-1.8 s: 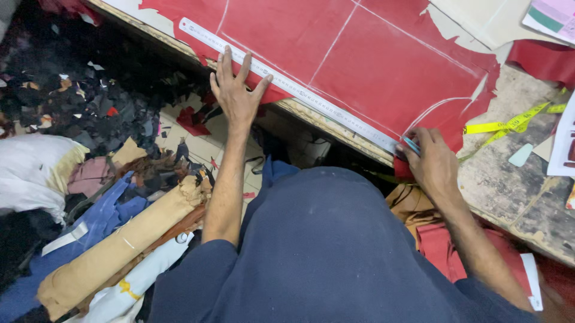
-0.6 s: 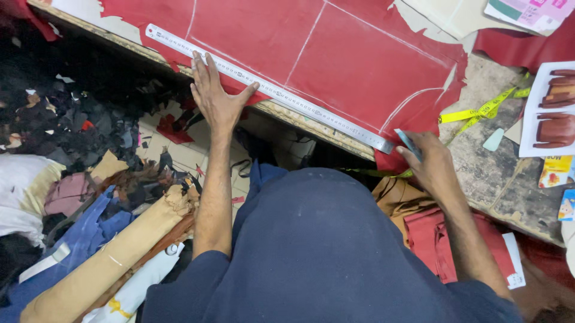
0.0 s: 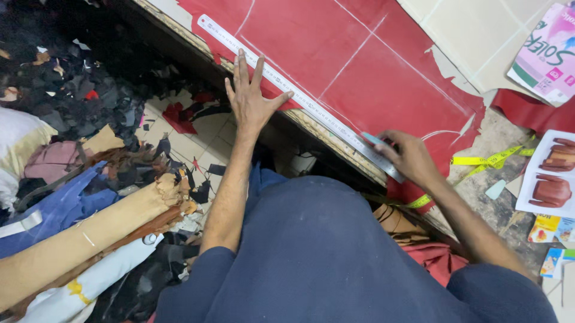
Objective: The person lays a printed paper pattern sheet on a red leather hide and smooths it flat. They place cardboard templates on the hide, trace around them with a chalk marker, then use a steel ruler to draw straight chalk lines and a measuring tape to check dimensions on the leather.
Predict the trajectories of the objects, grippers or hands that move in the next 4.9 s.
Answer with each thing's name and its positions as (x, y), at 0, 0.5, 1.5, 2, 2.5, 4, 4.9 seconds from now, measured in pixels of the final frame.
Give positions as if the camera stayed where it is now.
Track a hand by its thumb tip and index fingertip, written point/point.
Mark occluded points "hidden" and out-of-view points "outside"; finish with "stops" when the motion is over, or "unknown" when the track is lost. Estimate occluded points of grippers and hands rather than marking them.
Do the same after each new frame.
steel ruler: (301, 99) (294, 92) (292, 92) (291, 91) (298, 95) (289, 90) (298, 95)
light blue utility knife: (377, 144) (378, 156) (378, 158) (377, 158) (373, 195) (259, 47) (418, 174)
left hand: (293, 95)/(260, 55) (292, 96)/(260, 56) (291, 97)/(248, 55) (292, 97)/(248, 56) (288, 98)/(246, 57) stops
right hand: (375, 149)/(379, 136) (371, 163)/(373, 146) (369, 164)/(372, 147) (369, 163)/(371, 145) (364, 197)/(370, 185) (260, 55)/(252, 45) (417, 181)/(409, 168)

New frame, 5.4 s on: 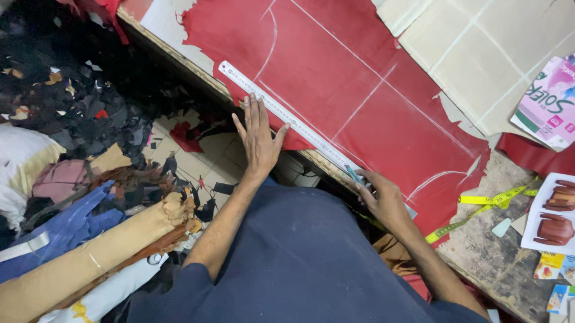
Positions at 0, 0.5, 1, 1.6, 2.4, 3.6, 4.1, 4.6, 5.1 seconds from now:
light blue utility knife: (357, 178) (290, 33) (286, 27) (279, 66) (242, 103) (285, 22) (256, 35) (308, 141) (424, 166)
red leather panel with chalk lines: (359, 108) (359, 108) (359, 108) (359, 108) (359, 108) (359, 108) (359, 108) (355, 109) (408, 139)
left hand: (289, 125)/(258, 98) (273, 31)/outside (279, 40)/outside (280, 36)/(290, 7) (282, 41)/(288, 5) outside (281, 6)/outside (309, 10)/(304, 6) (405, 106)/(427, 99)
right hand: (358, 184)/(359, 170) (289, 36)/(287, 21) (284, 33)/(283, 22) (278, 73)/(284, 63) (244, 115)/(256, 107) (283, 21)/(293, 14) (257, 34)/(266, 19) (302, 135)/(318, 132) (415, 149)/(417, 152)

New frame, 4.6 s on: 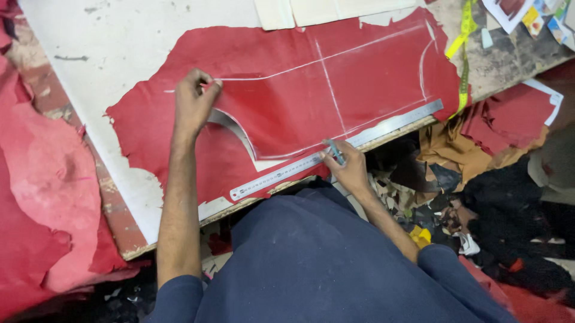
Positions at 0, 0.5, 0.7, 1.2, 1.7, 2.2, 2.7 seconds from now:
light blue utility knife: (336, 153) (411, 69) (420, 63) (437, 52) (429, 15) stops
red leather panel with chalk lines: (331, 97) (395, 65) (386, 70) (389, 71) (396, 68) (396, 62) (396, 62)
yellow measuring tape: (465, 40) (465, 40) (465, 40) (465, 40) (465, 40) (489, 42) (418, 47)
left hand: (219, 83)/(212, 85) (365, 58)/(369, 36) (352, 95)/(348, 67) (352, 114)/(341, 78) (362, 106)/(349, 71) (492, 75)/(488, 73) (316, 80)/(315, 88)
right hand: (322, 153)/(326, 138) (391, 67)/(392, 66) (406, 64)/(412, 57) (428, 60)/(433, 51) (458, 69)/(469, 67) outside/(524, 1) outside

